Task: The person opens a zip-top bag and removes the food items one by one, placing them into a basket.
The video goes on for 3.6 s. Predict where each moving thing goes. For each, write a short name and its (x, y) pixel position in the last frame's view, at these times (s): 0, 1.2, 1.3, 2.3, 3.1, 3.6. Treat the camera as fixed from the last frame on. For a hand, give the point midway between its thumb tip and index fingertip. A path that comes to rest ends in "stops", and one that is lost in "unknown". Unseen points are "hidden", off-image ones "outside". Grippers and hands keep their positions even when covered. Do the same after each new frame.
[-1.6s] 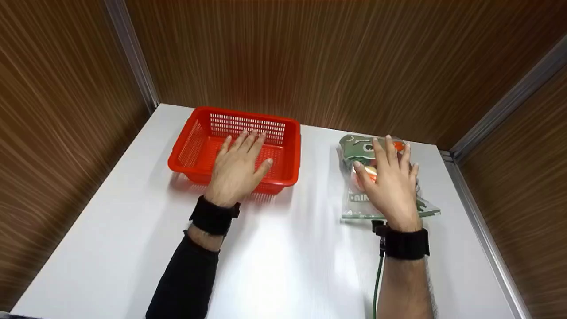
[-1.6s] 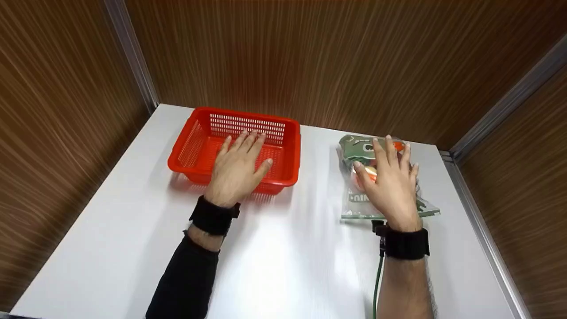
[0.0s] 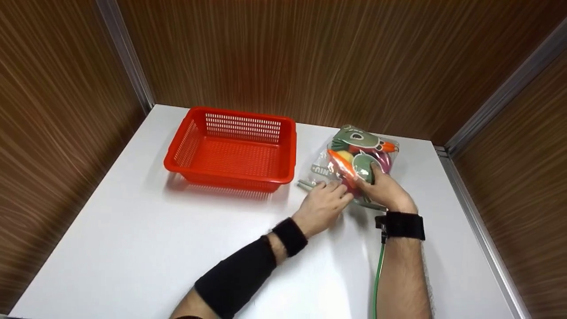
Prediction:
clear zip-top bag with green print: hidden (346, 167) (346, 168) (340, 161) (339, 165) (330, 165)

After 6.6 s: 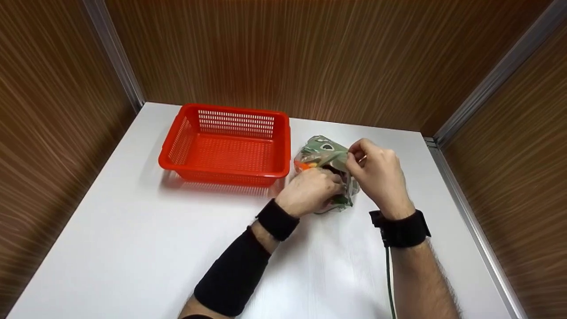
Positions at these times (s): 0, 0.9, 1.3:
orange carrot with green top: (306, 166) (340, 162) (335, 166)

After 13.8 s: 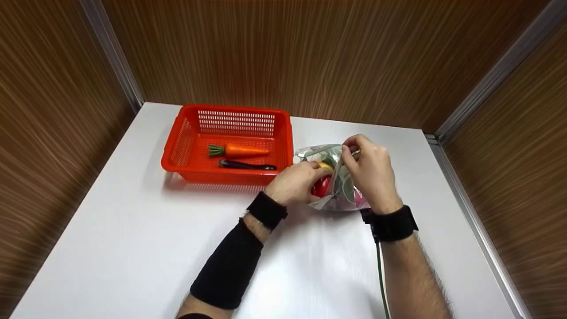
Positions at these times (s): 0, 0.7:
red bell pepper: (321, 185) (309, 163)
left hand: (331, 185) (318, 162)

